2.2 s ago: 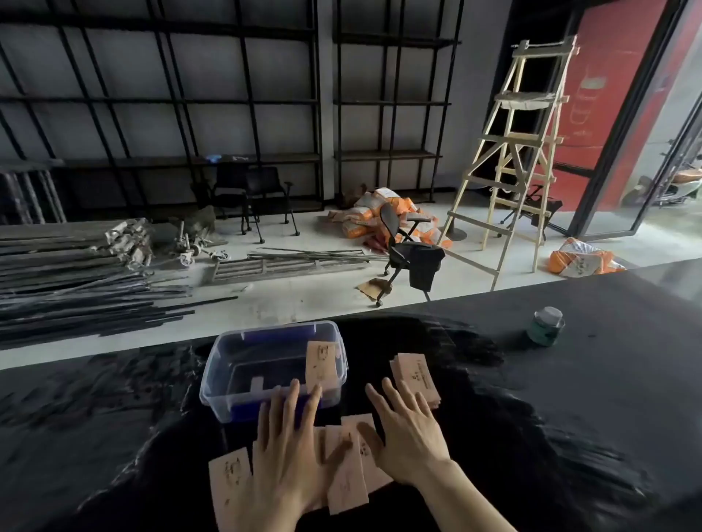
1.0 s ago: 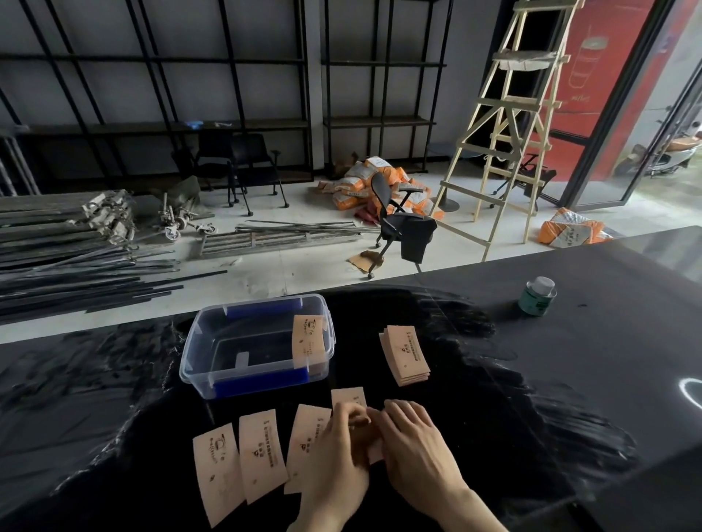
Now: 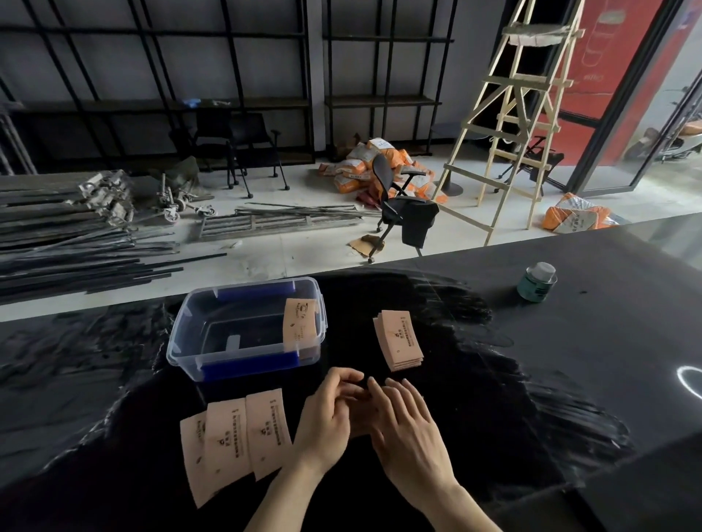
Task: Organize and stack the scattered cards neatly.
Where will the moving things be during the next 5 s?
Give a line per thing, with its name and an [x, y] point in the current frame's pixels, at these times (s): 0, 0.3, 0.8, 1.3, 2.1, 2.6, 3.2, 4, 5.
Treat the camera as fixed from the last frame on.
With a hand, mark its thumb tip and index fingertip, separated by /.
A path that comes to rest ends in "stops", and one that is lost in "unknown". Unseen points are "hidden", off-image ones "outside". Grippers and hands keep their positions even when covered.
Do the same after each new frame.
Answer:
gathered bunch of brown cards: [361, 415] [338, 418] [321, 421] [307, 417] [298, 405] [278, 419] [290, 407] [319, 378] [395, 328]
brown printed card: [195, 459] [195, 459] [195, 459] [195, 459] [195, 459] [201, 428] hidden hidden hidden
brown printed card: [269, 431] [251, 430] [288, 402] hidden hidden hidden hidden hidden hidden
left hand: [346, 395]/[363, 379] [291, 400]/[277, 375] [296, 404]/[301, 374] [284, 393]/[285, 374] [293, 397]/[297, 379] [226, 434]/[191, 406] [288, 411]/[286, 381] [307, 396]/[300, 376] [398, 327]/[370, 329]
right hand: [372, 429]/[371, 382] [361, 432]/[360, 406] [332, 427]/[336, 401] [317, 432]/[318, 387] [297, 428]/[297, 367] [300, 426]/[300, 391] [291, 427]/[294, 381] [332, 394]/[351, 353] [401, 326]/[401, 329]

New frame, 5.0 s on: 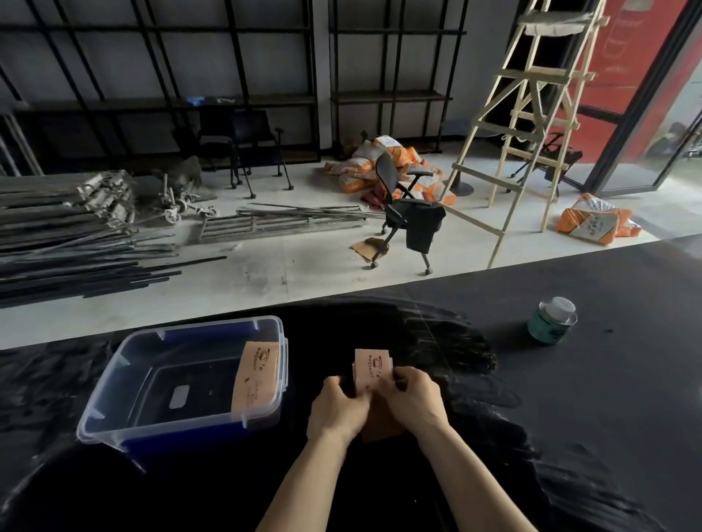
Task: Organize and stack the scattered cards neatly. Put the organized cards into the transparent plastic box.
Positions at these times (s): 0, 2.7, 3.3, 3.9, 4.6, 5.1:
gathered bunch of brown cards: [374, 384] [239, 490] [190, 513] [201, 505] outside [194, 484]
left hand: [376, 383]/[346, 380] outside/[204, 487] outside/[189, 481] [148, 484]/[169, 462] outside/[148, 529] [163, 465]/[165, 430]
right hand: [382, 378]/[383, 379] [299, 443]/[252, 461] [239, 457]/[226, 469] [247, 458]/[229, 473] [243, 503]/outside [244, 422]/[222, 447]

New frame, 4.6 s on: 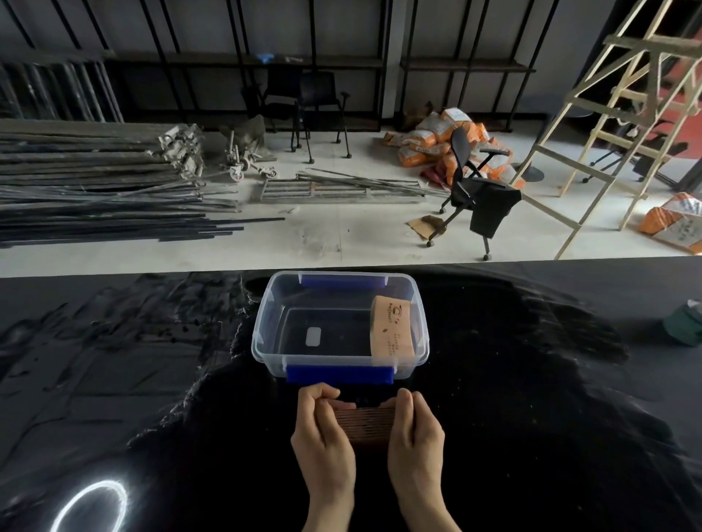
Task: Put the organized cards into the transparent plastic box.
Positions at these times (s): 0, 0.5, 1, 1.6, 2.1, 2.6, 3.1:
gathered bunch of brown cards: [365, 424] [368, 372] [364, 365] [306, 326] [301, 315] [347, 319] [358, 334]
left hand: [318, 402]/[337, 396] [357, 348]/[348, 326] [372, 385]/[359, 347] [308, 323]/[301, 318] [300, 307]/[290, 305] [352, 312]/[327, 313] [364, 325]/[330, 321]
right hand: [404, 394]/[385, 413] [399, 334]/[382, 351] [383, 353]/[387, 347] [341, 320]/[346, 297] [332, 398]/[336, 350] [455, 329]/[472, 306] [443, 350]/[466, 317]

